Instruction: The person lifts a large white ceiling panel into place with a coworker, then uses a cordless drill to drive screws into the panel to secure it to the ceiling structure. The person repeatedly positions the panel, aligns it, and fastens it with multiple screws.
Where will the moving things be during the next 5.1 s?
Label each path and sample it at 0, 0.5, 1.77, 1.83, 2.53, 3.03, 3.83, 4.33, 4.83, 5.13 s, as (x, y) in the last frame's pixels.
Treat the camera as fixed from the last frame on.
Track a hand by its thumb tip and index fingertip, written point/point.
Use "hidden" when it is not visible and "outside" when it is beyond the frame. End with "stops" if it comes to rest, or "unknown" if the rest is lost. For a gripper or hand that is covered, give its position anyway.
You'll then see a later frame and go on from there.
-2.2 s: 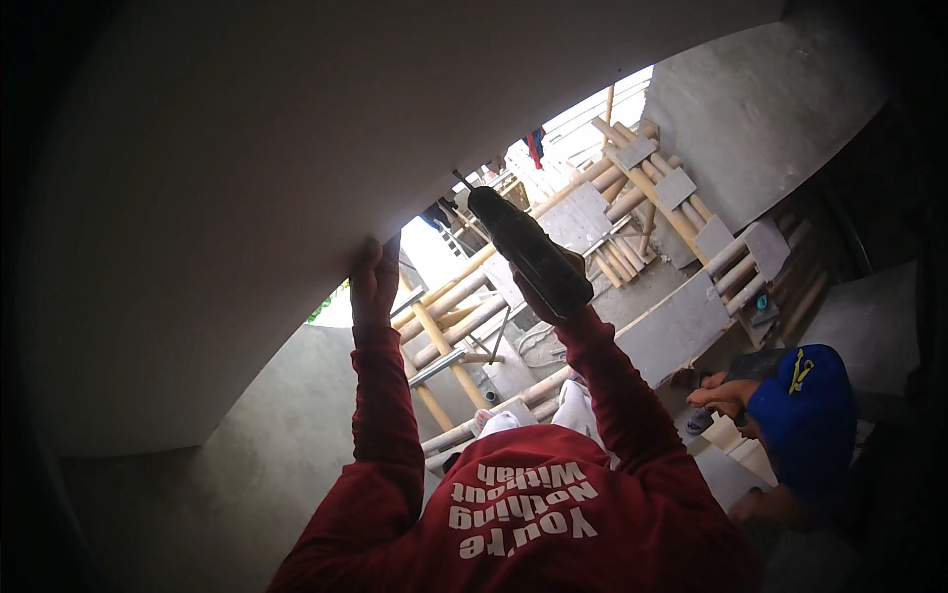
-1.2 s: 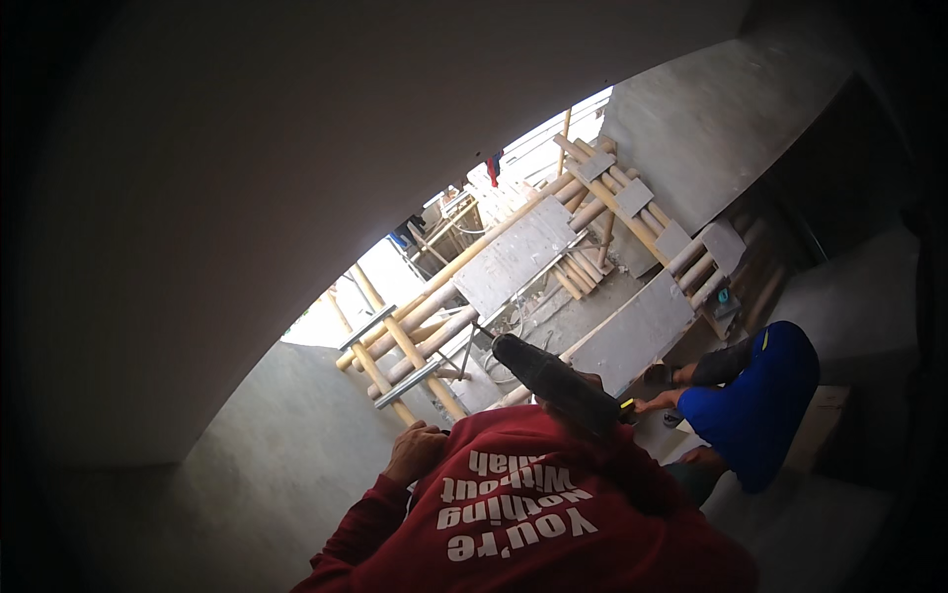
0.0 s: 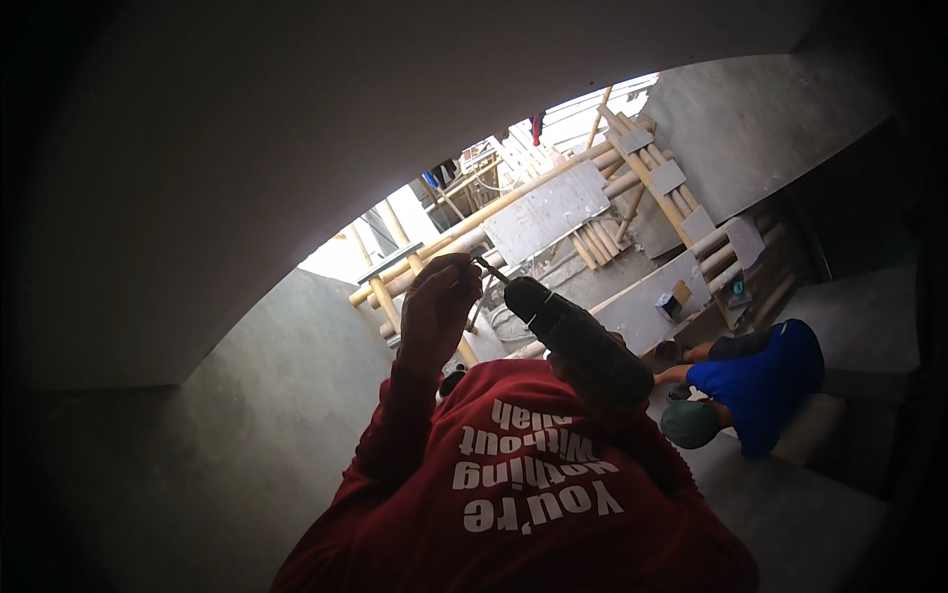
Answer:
dark cordless drill: (578, 341) (556, 358) (443, 328) (445, 325) (460, 286) (460, 281) (457, 261) (446, 263) (450, 261) (455, 258)
black drywall screw: (472, 256) (459, 277) (395, 225) (395, 222) (395, 198) (397, 191) (400, 180) stops
left hand: (443, 269)/(462, 255) (438, 282)/(450, 265) (392, 248)/(393, 239) (390, 245)/(390, 236) (349, 242)/(357, 234) (287, 230)/(290, 216) stops
right hand: (578, 342)/(556, 339) (541, 371)/(539, 346) (429, 341)/(430, 322) (427, 335)/(428, 318) (442, 297)/(445, 277) (446, 298)/(444, 273) (444, 275)/(447, 249) (433, 279)/(437, 253) (439, 271)/(446, 263) (448, 271)/(447, 250)

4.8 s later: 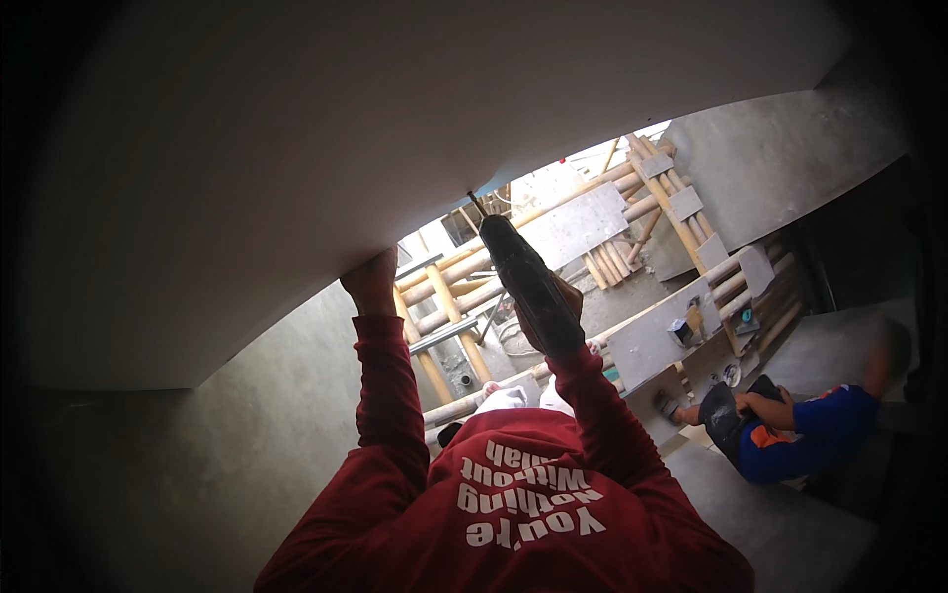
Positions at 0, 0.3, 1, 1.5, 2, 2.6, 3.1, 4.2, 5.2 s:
dark cordless drill: (530, 285) (535, 282) (564, 368) (550, 384) (519, 387) (374, 388) (376, 406) (397, 419) (262, 452)
black drywall screw: hidden hidden hidden (452, 297) (410, 301) (302, 308) (294, 340) (299, 366) (198, 394)
left hand: (333, 227)/(343, 209) (333, 225)/(342, 208) (421, 299)/(428, 295) (429, 293)/(444, 294) (412, 313)/(428, 313) (304, 317)/(315, 313) (303, 357)/(310, 346) (309, 383)/(317, 367) (204, 411)/(208, 395)
right hand: (518, 295)/(524, 286) (525, 296)/(527, 272) (550, 380)/(548, 356) (536, 396)/(532, 366) (505, 395)/(499, 369) (385, 400)/(377, 375) (384, 414)/(374, 395) (403, 430)/(387, 404) (271, 471)/(257, 440)

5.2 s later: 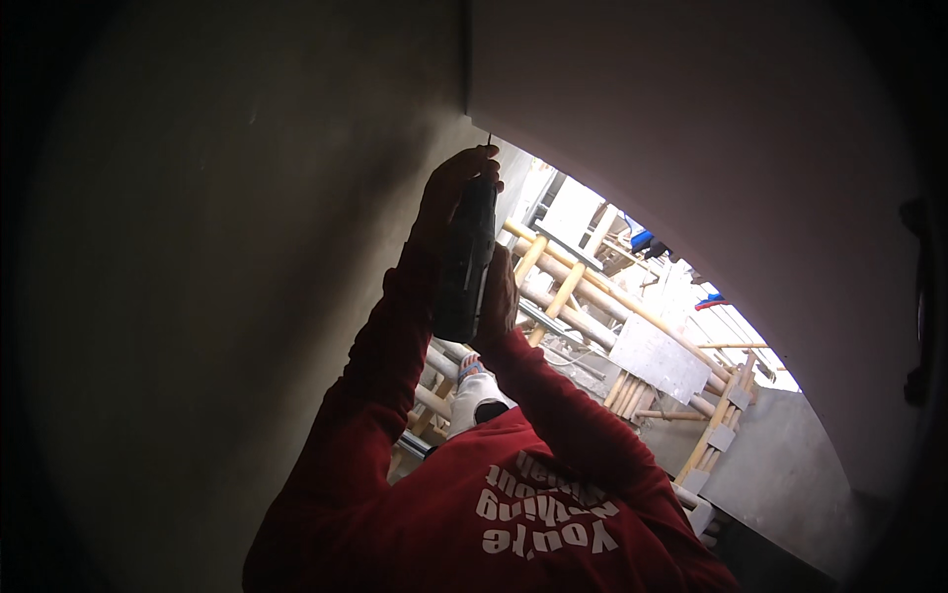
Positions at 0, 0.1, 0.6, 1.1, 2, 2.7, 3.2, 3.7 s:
dark cordless drill: (467, 259) (459, 255) (462, 249) (457, 245) (450, 241) (459, 250) (458, 252) (433, 227)
black drywall screw: (489, 139) (490, 134) (489, 132) (485, 129) (482, 129) (481, 130) (477, 126) (469, 116)
left hand: (474, 157)/(488, 152) (474, 152)/(489, 149) (486, 152)/(498, 148) (486, 161)/(495, 150) (477, 149)/(492, 142) (477, 157)/(492, 148) (415, 255)/(423, 212) (405, 254)/(414, 246)
right hand: (446, 281)/(478, 246) (436, 275)/(470, 240) (455, 253)/(465, 239) (458, 251)/(462, 230) (423, 259)/(457, 237) (433, 263)/(460, 249) (464, 253)/(455, 248) (403, 263)/(428, 234)

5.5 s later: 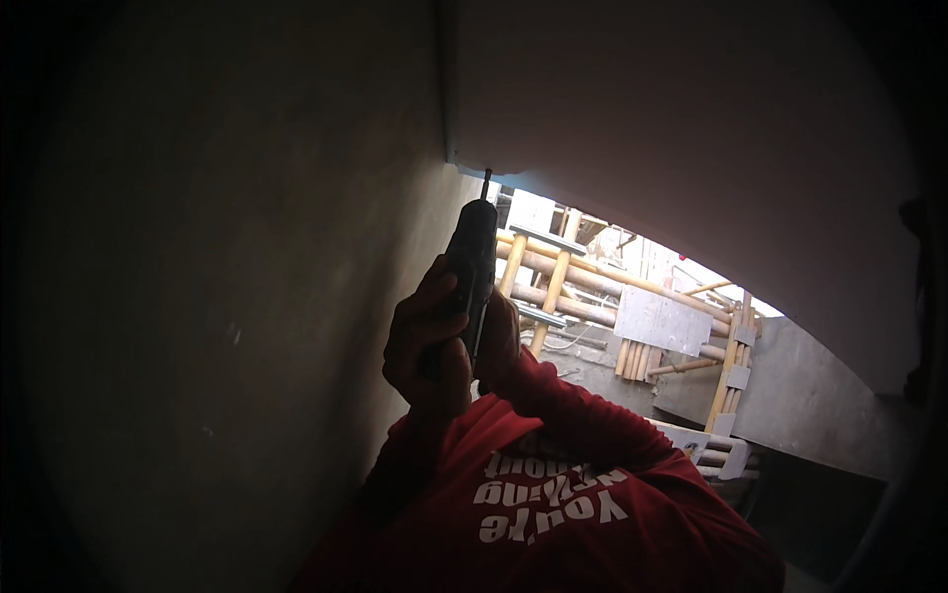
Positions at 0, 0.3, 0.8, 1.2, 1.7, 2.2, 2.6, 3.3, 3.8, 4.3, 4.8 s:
dark cordless drill: (465, 282) (462, 280) (461, 282) (489, 325) (601, 380) (684, 442) (707, 478) (704, 447) (727, 459) (717, 457) (716, 453)
left hand: (454, 336)/(463, 315) (450, 332)/(461, 313) (448, 328)/(458, 314) (474, 362)/(477, 325) (536, 232)/(506, 188) (738, 326)/(780, 316) (748, 357)/(752, 349) (591, 417)/(587, 412) (581, 421)/(574, 408) (640, 383)/(639, 382) (704, 351)/(708, 353)
right hand: (436, 327)/(455, 276) (436, 326)/(454, 274) (433, 327)/(453, 269) (473, 345)/(468, 318) (611, 369)/(587, 369) (687, 435)/(676, 416) (710, 470)/(703, 458) (702, 437)/(694, 431) (735, 454)/(724, 447) (712, 454)/(709, 445) (701, 470)/(713, 433)

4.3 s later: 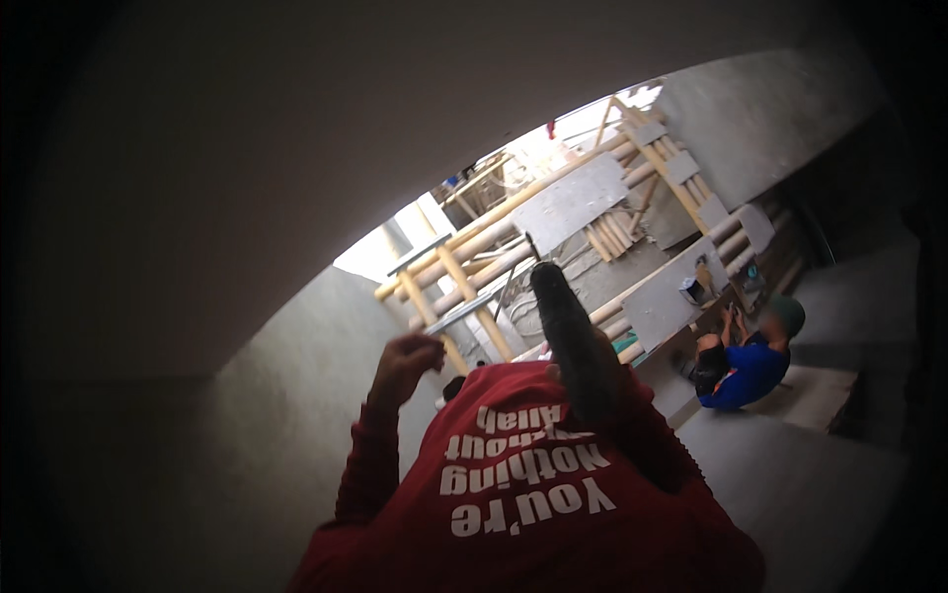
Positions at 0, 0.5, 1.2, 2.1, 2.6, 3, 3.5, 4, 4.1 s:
dark cordless drill: (573, 341) (557, 343) (547, 348) (409, 354) (404, 351) (410, 348) (401, 351) stops
black drywall screw: hidden (435, 292) (443, 308) (354, 248) (346, 244) (345, 247) (330, 260) stops
left hand: (434, 351)/(438, 348) (414, 293)/(423, 287) (428, 305)/(437, 302) (346, 263)/(357, 255) (336, 259)/(346, 256) (336, 262)/(344, 257) (293, 287)/(307, 259) (292, 283)/(280, 264) (294, 283)/(281, 264)
right hand: (559, 346)/(549, 340) (550, 377)/(533, 329) (541, 378)/(524, 323) (413, 358)/(404, 322) (403, 353)/(396, 318) (407, 353)/(401, 318) (397, 359)/(394, 317) (394, 354)/(386, 314) (394, 353)/(386, 313)

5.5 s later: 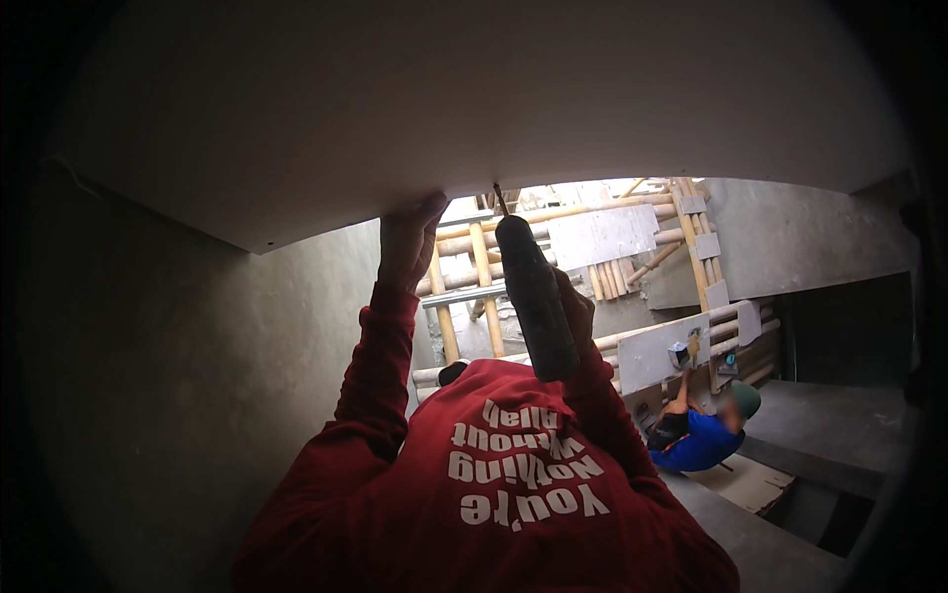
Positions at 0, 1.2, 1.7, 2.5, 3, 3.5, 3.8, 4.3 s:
right hand: (527, 302)/(539, 260) (518, 305)/(537, 256) (536, 320)/(549, 278) (535, 308)/(545, 269) (525, 298)/(539, 253) (522, 295)/(535, 254) (526, 292)/(538, 252) (530, 291)/(542, 250)

